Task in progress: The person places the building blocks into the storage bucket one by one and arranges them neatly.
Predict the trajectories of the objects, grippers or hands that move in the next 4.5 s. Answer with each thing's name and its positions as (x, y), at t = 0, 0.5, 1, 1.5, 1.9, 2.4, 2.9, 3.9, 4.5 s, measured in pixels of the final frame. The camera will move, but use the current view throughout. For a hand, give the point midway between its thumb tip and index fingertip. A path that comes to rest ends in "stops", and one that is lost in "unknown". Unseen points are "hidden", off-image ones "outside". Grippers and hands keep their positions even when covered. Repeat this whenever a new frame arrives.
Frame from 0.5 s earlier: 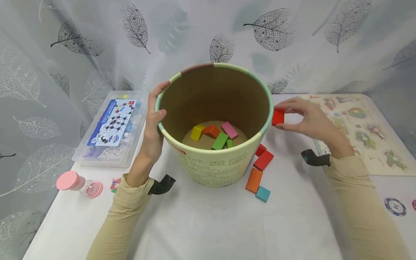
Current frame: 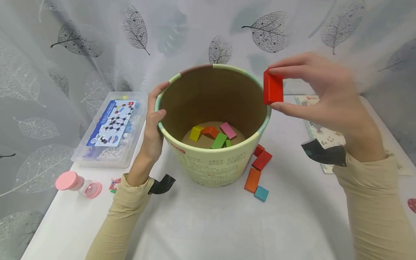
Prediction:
red rectangular block: (273, 87) (246, 115) (236, 139) stops
red rectangular block: (262, 160) (262, 160) (262, 160) (262, 160) (261, 161) (270, 163) (281, 151) (242, 81) hidden
right hand: (278, 91) (259, 98) (272, 107) (264, 154) (263, 165) (269, 165) (283, 152) (248, 84) (283, 92)

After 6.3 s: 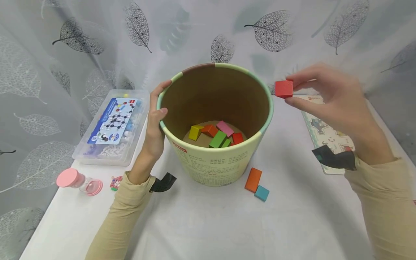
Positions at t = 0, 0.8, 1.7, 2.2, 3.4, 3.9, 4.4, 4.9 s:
small red cube block: (283, 89) (211, 144) stops
teal cube block: (262, 193) (262, 193) (262, 193) (275, 185) (247, 90) hidden hidden hidden
right hand: (291, 95) (262, 102) (261, 198) (274, 187) (253, 93) (272, 119) (270, 179) (256, 183)

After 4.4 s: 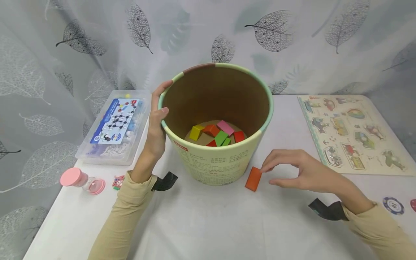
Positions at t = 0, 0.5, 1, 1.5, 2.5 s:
orange rectangular block: (254, 178) (253, 180) (263, 183) (300, 136) (237, 102)
right hand: (269, 179) (256, 183) (263, 187) (303, 139) (243, 95)

